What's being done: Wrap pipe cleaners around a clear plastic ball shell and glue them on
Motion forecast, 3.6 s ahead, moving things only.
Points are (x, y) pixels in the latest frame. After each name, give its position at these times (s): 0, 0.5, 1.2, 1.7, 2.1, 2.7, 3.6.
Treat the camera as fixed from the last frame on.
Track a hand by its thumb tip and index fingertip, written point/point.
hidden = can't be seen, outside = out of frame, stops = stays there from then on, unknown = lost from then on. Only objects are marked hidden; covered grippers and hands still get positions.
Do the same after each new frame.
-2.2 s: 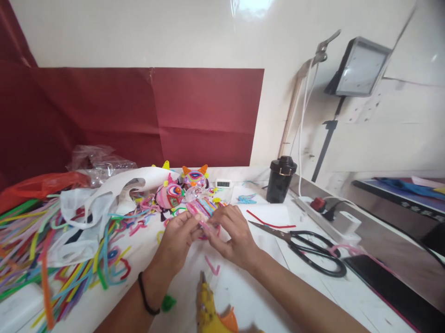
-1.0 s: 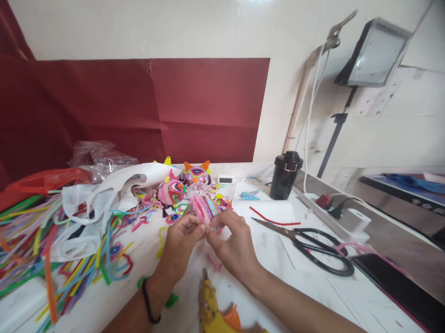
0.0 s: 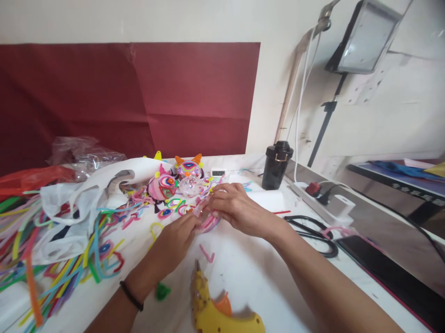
clear ball shell wrapped in pink and blue pipe cleaners: (207, 218) (209, 218) (207, 217) (209, 220) (208, 223) (209, 227) (193, 213)
left hand: (197, 227)/(203, 231) (195, 228)/(204, 226) (196, 221)/(197, 217) (192, 217)/(198, 215) (186, 213)/(197, 213) (191, 222)/(195, 228) (182, 210)/(184, 215)
right hand: (212, 213)/(204, 216) (220, 215)/(211, 222) (217, 214)/(217, 219) (219, 216)/(220, 219) (223, 216)/(224, 215) (224, 216)/(224, 216) (227, 291)/(219, 276)

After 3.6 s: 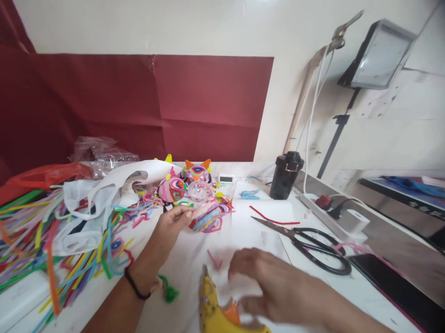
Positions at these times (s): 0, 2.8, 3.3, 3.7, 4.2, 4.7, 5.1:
clear ball shell wrapped in pink and blue pipe cleaners: (205, 216) (219, 216) stops
yellow hot glue gun: (212, 314) (233, 276) (234, 273) stops
left hand: (194, 213)/(195, 218) (210, 225)/(216, 230) stops
right hand: (237, 298)/(229, 282) (241, 303)/(241, 284) unknown

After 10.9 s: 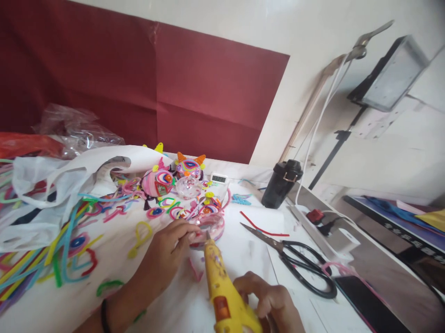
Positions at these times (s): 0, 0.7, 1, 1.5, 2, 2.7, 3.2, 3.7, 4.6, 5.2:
clear ball shell wrapped in pink and blue pipe cleaners: (209, 228) (207, 228) (206, 228) (194, 221) (201, 227) (204, 235) (202, 235) (202, 236) (206, 239) (205, 239)
yellow hot glue gun: hidden (233, 281) (233, 283) (221, 277) (220, 289) stops
left hand: (192, 231)/(201, 235) (193, 230)/(199, 232) (192, 229)/(197, 230) (182, 218)/(186, 216) (187, 224)/(193, 225) (190, 228)/(198, 232) (189, 231)/(198, 233) (191, 231)/(200, 235) (197, 238)/(205, 248) (196, 243)/(205, 250)

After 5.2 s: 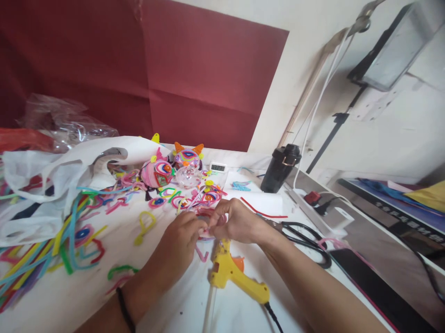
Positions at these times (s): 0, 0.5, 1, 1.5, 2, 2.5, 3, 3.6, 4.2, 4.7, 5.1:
left hand: (199, 227)/(209, 233) (205, 227)/(209, 234) (201, 223)/(203, 228) (200, 219)/(200, 224) (196, 215)/(195, 221) (198, 216)/(195, 224) (198, 217)/(197, 222) (200, 222)/(201, 227) (199, 223)/(200, 230) (201, 222)/(201, 229) (202, 221)/(199, 228)
right hand: (209, 233)/(209, 233) (203, 234)/(212, 233) (216, 226)/(210, 222) (218, 217)/(211, 216) (211, 220)/(208, 218) (212, 217)/(210, 222) (214, 216)/(209, 213) (214, 220)/(215, 227) (214, 226)/(211, 227) (213, 224)/(212, 227) (218, 221)/(212, 222)

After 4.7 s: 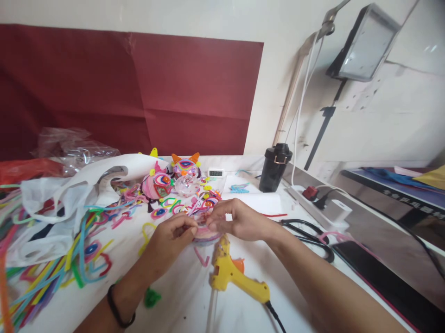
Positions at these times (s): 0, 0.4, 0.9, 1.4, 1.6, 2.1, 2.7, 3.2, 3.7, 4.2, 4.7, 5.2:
left hand: (197, 228)/(198, 234) (197, 226)/(195, 233) (195, 226)/(195, 232) (193, 225)/(193, 231) (192, 224)/(192, 229) (192, 223)/(192, 228) (193, 224)/(193, 228) (194, 225)/(194, 229) (193, 223)/(196, 228) (203, 230)/(206, 223) (200, 227)/(200, 233) (201, 227)/(199, 234)
right hand: (208, 228)/(207, 231) (211, 224)/(206, 226) (215, 222)/(211, 226) (214, 220)/(210, 224) (217, 217)/(213, 222) (217, 215)/(216, 222) (218, 220)/(217, 222) (216, 216)/(219, 222) (217, 217)/(221, 223) (205, 222)/(209, 228) (211, 219)/(208, 223) (210, 222)/(204, 224)

